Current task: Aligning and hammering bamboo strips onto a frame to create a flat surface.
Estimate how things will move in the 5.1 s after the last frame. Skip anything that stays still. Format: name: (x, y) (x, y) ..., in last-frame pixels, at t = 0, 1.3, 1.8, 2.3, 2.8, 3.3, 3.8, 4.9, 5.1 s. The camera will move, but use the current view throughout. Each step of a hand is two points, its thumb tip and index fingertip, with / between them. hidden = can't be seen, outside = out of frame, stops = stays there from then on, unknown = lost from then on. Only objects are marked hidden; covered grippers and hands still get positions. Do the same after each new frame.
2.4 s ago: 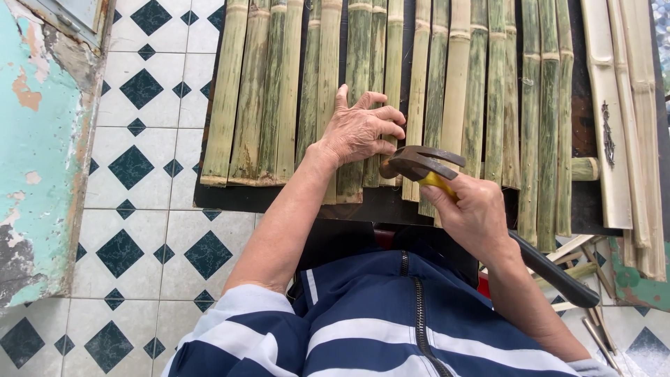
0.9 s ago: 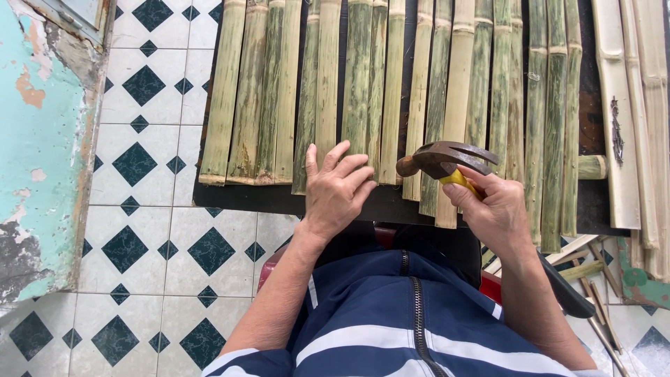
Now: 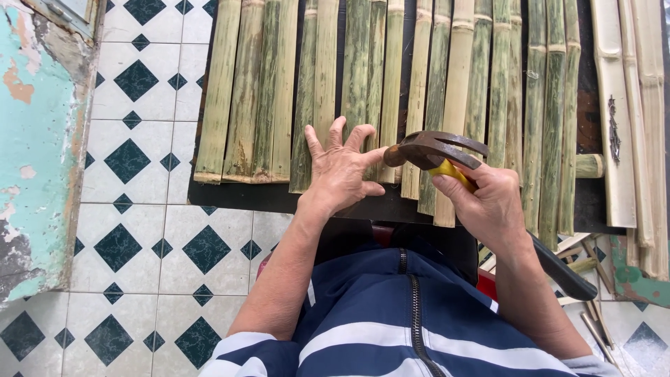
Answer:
claw hammer with yellow and black handle: (447, 171) (432, 178) (430, 180) (444, 180) (445, 176) (434, 177) (431, 181) (441, 175) (451, 171)
left hand: (382, 196)/(386, 158) (381, 196)/(388, 152) (380, 196)/(385, 154) (378, 197)/(385, 152) (378, 196)/(387, 150) (379, 197)/(385, 152) (379, 195)/(386, 151) (393, 150)/(399, 140) (397, 138)/(394, 136)
right hand: (441, 176)/(438, 156) (422, 185)/(428, 174) (424, 181)/(425, 176) (432, 182)/(432, 172) (437, 179)/(433, 169) (426, 177)/(426, 172) (423, 182)/(424, 168) (422, 175)/(426, 164) (428, 168)/(429, 157)

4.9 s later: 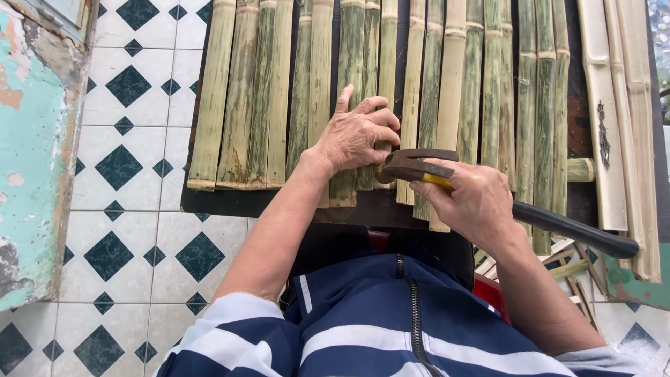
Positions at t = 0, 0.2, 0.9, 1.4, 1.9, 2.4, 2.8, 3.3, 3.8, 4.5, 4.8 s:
left hand: (389, 155)/(394, 146) (392, 144)/(389, 141) (405, 140)/(389, 138) (407, 130)/(393, 129) stops

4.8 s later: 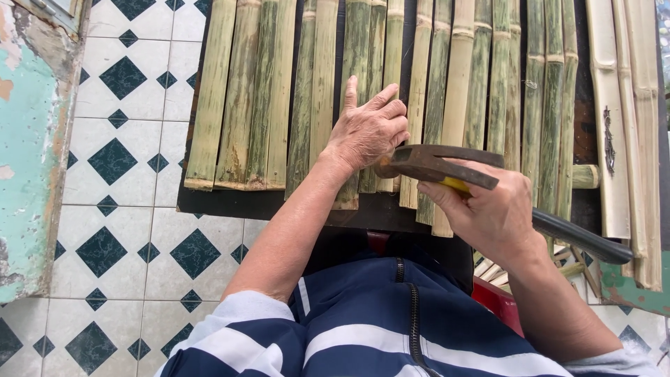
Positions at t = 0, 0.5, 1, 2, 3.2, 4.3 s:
claw hammer with yellow and black handle: (455, 183) (431, 183) (465, 176) (465, 175) (448, 185) (451, 177)
right hand: (426, 179)/(433, 166) (410, 186)/(422, 169) (429, 168)/(446, 175) (436, 175)/(451, 179) (426, 180)/(430, 173) (397, 184)/(407, 173)

